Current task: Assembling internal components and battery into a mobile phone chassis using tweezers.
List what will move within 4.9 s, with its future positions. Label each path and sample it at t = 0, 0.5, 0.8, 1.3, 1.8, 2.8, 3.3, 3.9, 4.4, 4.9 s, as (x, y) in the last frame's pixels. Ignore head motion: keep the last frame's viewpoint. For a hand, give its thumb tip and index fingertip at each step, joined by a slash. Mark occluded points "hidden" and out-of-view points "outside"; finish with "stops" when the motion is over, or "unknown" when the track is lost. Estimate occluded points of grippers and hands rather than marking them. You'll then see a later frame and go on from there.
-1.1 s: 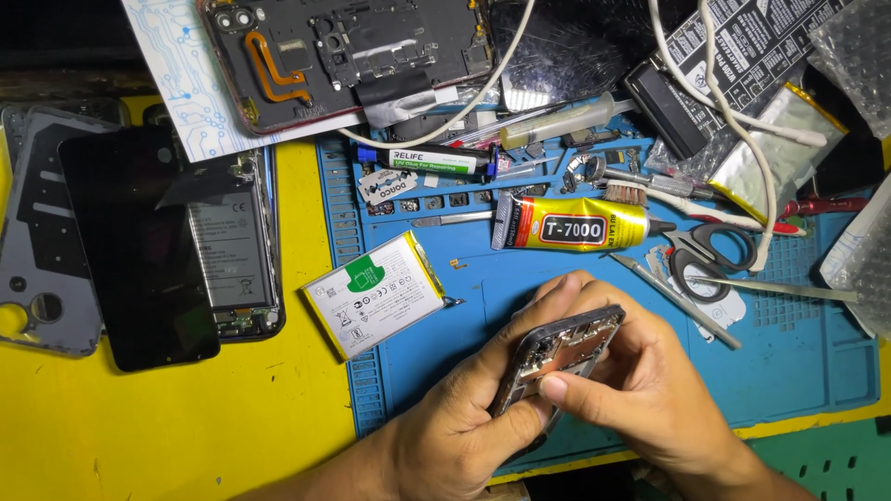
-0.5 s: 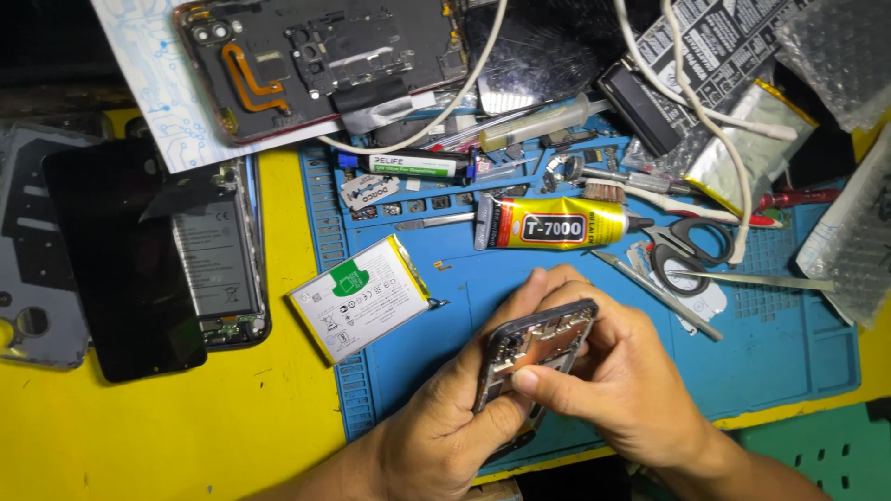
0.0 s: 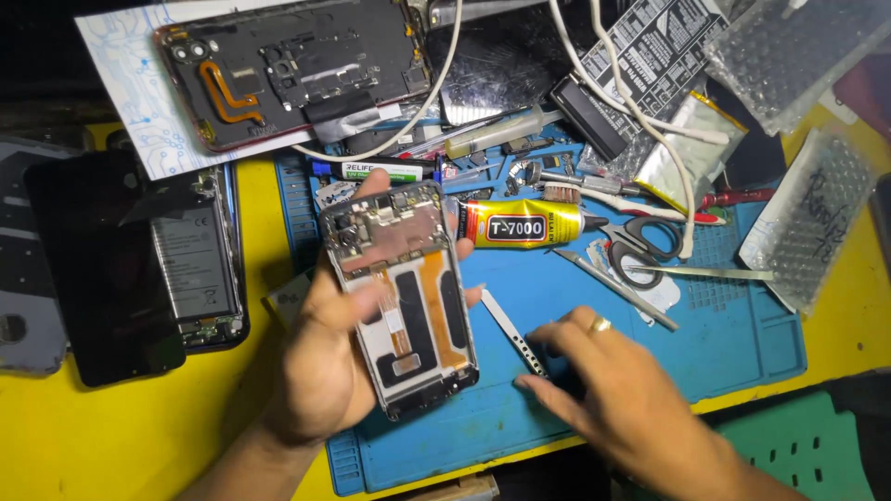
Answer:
open phone chassis with copper shield: (400, 302) (425, 325) (419, 331) (435, 323) (317, 250) (123, 212) (357, 265) (422, 263) (412, 275) (406, 269)
silver phone battery with green tab: (295, 301) (295, 301) (295, 301) (295, 301) (313, 307) (346, 320) (465, 277) (428, 312) (416, 311) (408, 302)
perforated metal tweezers: (515, 337) (561, 279) (592, 239) (592, 239) (592, 239) (592, 239) hidden hidden hidden hidden
left hand: (377, 288)/(379, 182) (343, 266)/(447, 241) (310, 284)/(405, 250) (409, 307)/(430, 304) (271, 259)/(305, 268) outside/(80, 126) (279, 258)/(401, 214) (405, 308)/(438, 231) (405, 311)/(423, 232) (396, 300)/(411, 227)
right hand: (521, 387)/(533, 343) (535, 317)/(517, 286) (461, 315)/(446, 281) (476, 325)/(468, 290) (523, 296)/(513, 283) (396, 340)/(361, 289) (494, 254)/(497, 199) (462, 296)/(492, 228) (464, 288)/(494, 233) (468, 264)/(486, 205)

